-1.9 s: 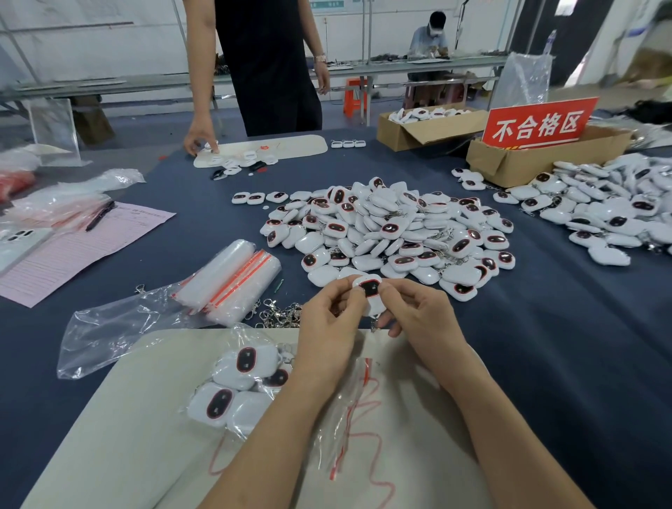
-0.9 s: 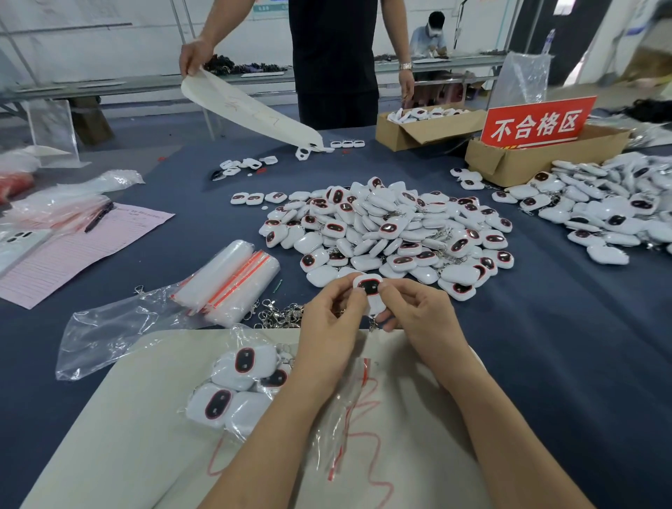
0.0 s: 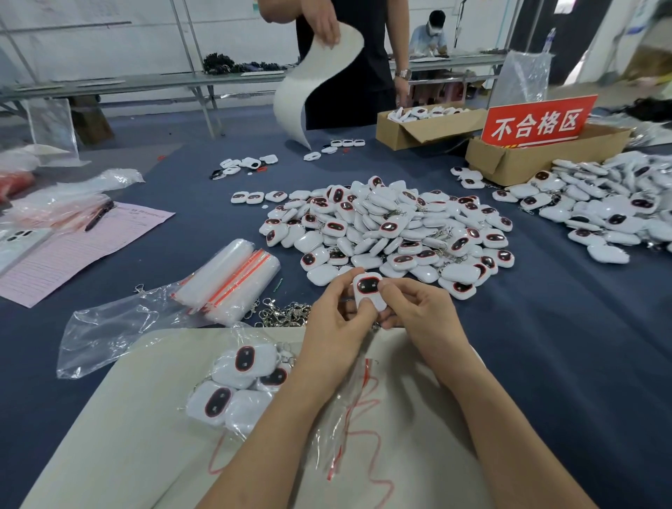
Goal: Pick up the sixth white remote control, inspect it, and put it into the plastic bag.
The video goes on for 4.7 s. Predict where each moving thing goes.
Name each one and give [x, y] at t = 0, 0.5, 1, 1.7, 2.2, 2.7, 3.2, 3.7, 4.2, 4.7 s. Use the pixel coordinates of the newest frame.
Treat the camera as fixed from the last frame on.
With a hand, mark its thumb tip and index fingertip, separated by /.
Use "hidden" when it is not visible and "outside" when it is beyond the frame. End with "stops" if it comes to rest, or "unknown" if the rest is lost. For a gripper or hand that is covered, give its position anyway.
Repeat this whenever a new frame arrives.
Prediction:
white keychain remote control: [369, 291] [377, 295] [367, 288] [360, 282] [363, 283] [366, 284] [409, 312] [347, 371] [347, 384] [347, 397]
clear zip bag with red seal: [273, 397] [273, 397] [273, 397] [273, 397] [273, 397] [273, 397] [261, 395] [253, 398] [282, 432] [310, 417]
left hand: [369, 300]/[370, 271] [364, 287]/[375, 265] [357, 283]/[353, 283] [353, 281]/[355, 271] [360, 293]/[359, 265] [365, 296]/[364, 286] [375, 376]/[349, 355] [313, 367]/[324, 385] [379, 401]/[376, 408] [268, 377]/[278, 340]
right hand: [380, 282]/[371, 285] [382, 284]/[366, 285] [388, 271]/[373, 288] [374, 288]/[367, 278] [374, 296]/[374, 267] [389, 286]/[374, 271] [409, 318]/[407, 294] [350, 391]/[344, 360] [363, 403]/[349, 370] [384, 397]/[368, 363]

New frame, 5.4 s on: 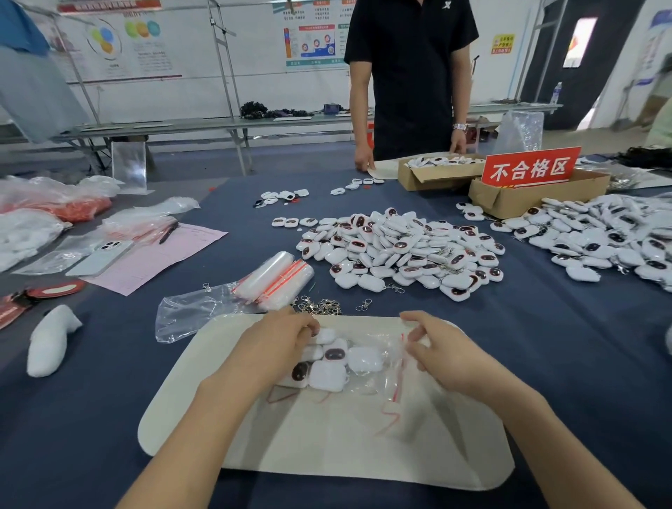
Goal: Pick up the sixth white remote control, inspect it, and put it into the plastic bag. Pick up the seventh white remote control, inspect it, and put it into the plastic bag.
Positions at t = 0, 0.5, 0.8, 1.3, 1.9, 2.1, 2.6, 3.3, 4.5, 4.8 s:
white keychain remote control: [371, 282] [371, 282] [374, 281] [377, 260] [386, 285] stops
clear zip bag with red seal: [341, 367] [342, 361] [351, 346] stops
left hand: [306, 320]/[317, 319] [314, 269]/[320, 263] [367, 280]/[362, 267] [372, 260]/[363, 273] [381, 293]/[393, 286] [381, 293]/[387, 284] [385, 297]/[390, 288] [384, 296]/[390, 285] [372, 280]/[379, 275] [373, 279]/[382, 273]
right hand: [404, 336]/[397, 312] [368, 358]/[366, 320] [399, 286]/[395, 277] [407, 279]/[401, 270] [399, 288]/[392, 285] [397, 291]/[391, 283] [398, 293]/[392, 284] [399, 292]/[393, 285] [389, 290]/[385, 300] [394, 291]/[387, 296]

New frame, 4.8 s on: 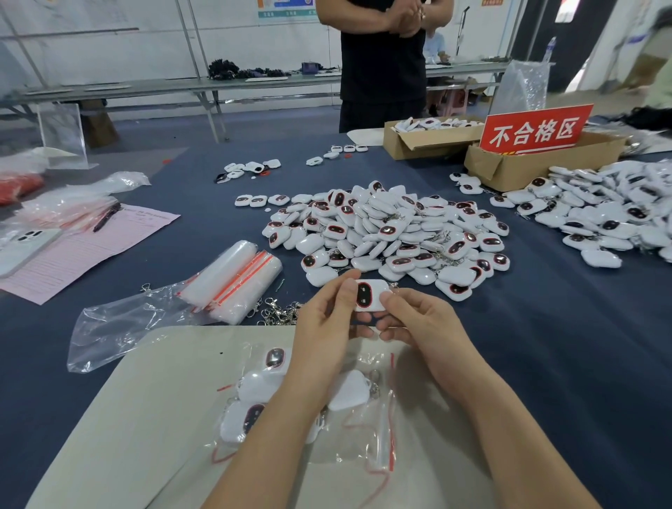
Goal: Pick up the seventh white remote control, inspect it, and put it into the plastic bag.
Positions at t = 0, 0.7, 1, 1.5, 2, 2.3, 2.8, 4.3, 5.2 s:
white keychain remote control: [371, 295] [372, 293] [371, 287] [365, 294] [367, 283] [371, 285] [385, 290] hidden [350, 443]
clear zip bag with red seal: [317, 409] [317, 409] [317, 409] [317, 409] [317, 409] [317, 409] [317, 409] [283, 416] [331, 417]
left hand: [352, 282]/[364, 273] [349, 287]/[368, 280] [367, 297]/[365, 277] [356, 309]/[362, 281] [361, 296]/[363, 276] [357, 288]/[373, 294] [381, 306]/[385, 287] [391, 426]/[388, 414] [284, 273]/[295, 281]
right hand: [380, 295]/[371, 302] [382, 297]/[378, 302] [388, 282]/[374, 286] [386, 286]/[376, 268] [386, 291]/[379, 269] [393, 286]/[385, 276] [394, 276]/[371, 279] [390, 433]/[373, 439] [390, 303]/[372, 294]

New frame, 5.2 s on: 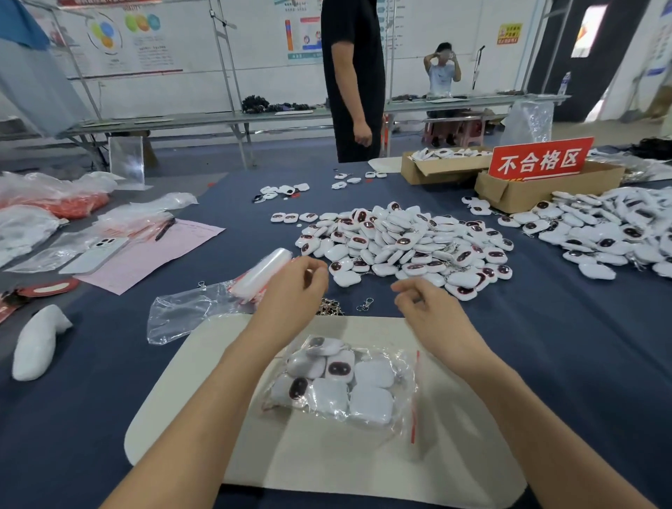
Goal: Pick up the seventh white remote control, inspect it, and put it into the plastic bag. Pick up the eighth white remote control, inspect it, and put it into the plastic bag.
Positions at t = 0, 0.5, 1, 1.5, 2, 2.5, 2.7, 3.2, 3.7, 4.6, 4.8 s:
white keychain remote control: hidden hidden [386, 264] [381, 280] [378, 283] [380, 284] [384, 284] [385, 289] [382, 288] [381, 283] [377, 279]
left hand: [321, 268]/[330, 275] [378, 273]/[378, 258] [375, 258]/[382, 275] [373, 278]/[374, 266] [368, 278]/[375, 266] [372, 280]/[378, 269] [376, 279]/[378, 269] [376, 280]/[383, 268] [370, 280]/[378, 270] [369, 277]/[376, 267] [366, 270]/[371, 263]
right hand: [404, 295]/[390, 288] [419, 285]/[410, 273] [413, 273]/[408, 265] [390, 285]/[390, 272] [387, 286]/[383, 276] [394, 281]/[383, 277] [393, 280]/[385, 277] [391, 283]/[389, 286] [386, 286]/[385, 282] [383, 290]/[384, 273] [374, 296]/[378, 268]

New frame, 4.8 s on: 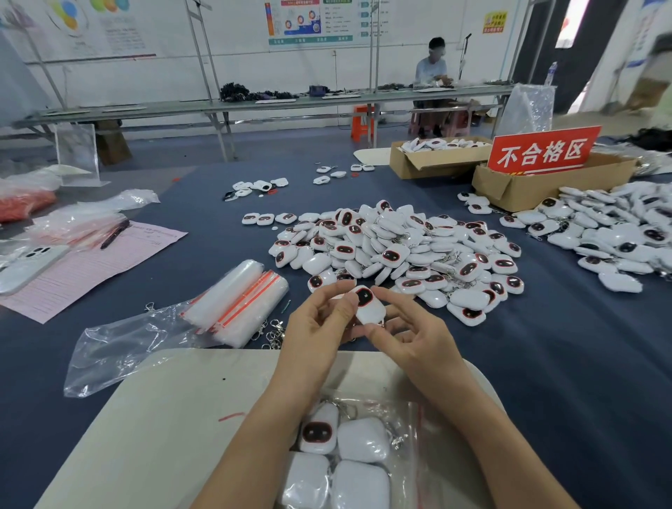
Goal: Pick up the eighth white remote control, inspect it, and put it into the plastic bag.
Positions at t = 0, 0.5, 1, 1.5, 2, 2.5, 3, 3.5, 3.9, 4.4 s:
white keychain remote control: [366, 305] [374, 305] [373, 316] [356, 301] [363, 292] [373, 302] [377, 299] [435, 348] [444, 429] [436, 446]
clear zip bag with red seal: [341, 453] [341, 453] [341, 453] [341, 453] [341, 453] [341, 453] [341, 453] [341, 453] [341, 453] [312, 442]
left hand: [352, 295]/[358, 285] [352, 295]/[363, 294] [350, 298]/[368, 301] [333, 293]/[351, 292] [355, 299]/[350, 292] [367, 319]/[363, 308] [371, 307]/[368, 297] [293, 309]/[302, 306] [314, 395]/[312, 414] [418, 469]/[387, 460]
right hand: [363, 326]/[367, 291] [391, 298]/[370, 329] [397, 291]/[369, 336] [404, 294]/[393, 283] [392, 306]/[387, 288] [384, 307]/[379, 286] [386, 303]/[388, 300] [428, 347]/[425, 342] [440, 427]/[437, 412] [439, 447]/[428, 430]

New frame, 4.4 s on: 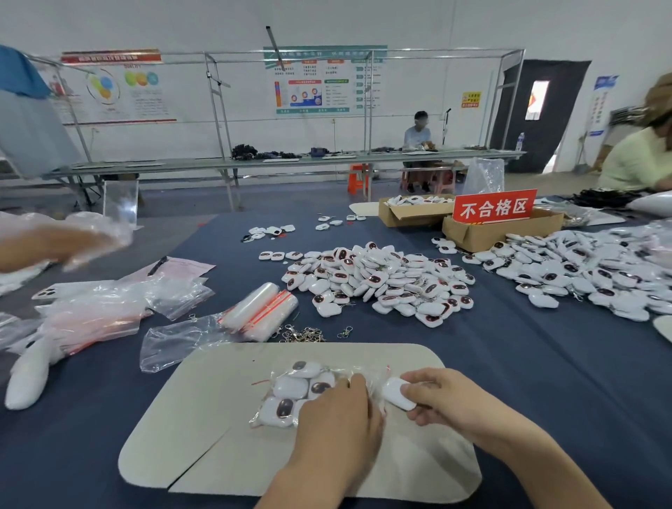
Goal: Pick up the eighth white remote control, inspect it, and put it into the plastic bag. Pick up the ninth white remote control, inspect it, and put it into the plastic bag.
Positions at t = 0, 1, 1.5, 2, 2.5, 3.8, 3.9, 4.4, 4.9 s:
white keychain remote control: [399, 394] [362, 383] [354, 376] stops
white keychain remote control: [329, 309] [329, 309] [329, 309] [329, 309] [329, 309] [348, 306] stops
clear zip bag with red seal: [317, 395] [315, 396] [318, 396] [326, 403] [333, 403] stops
left hand: [383, 394]/[366, 395] [383, 399]/[366, 410] [370, 395]/[358, 404] [280, 308]/[295, 320] [301, 300]/[310, 315] [343, 295]/[347, 315] [347, 303]/[350, 315] [339, 302]/[347, 306] [344, 306]/[352, 298]
right hand: [399, 390]/[394, 384] [379, 395]/[366, 366] [384, 383]/[369, 377] [392, 377]/[373, 376] [395, 343]/[381, 336] [354, 301]/[354, 294] [356, 302]/[359, 298] [353, 307]/[357, 308] [352, 309]/[352, 300]

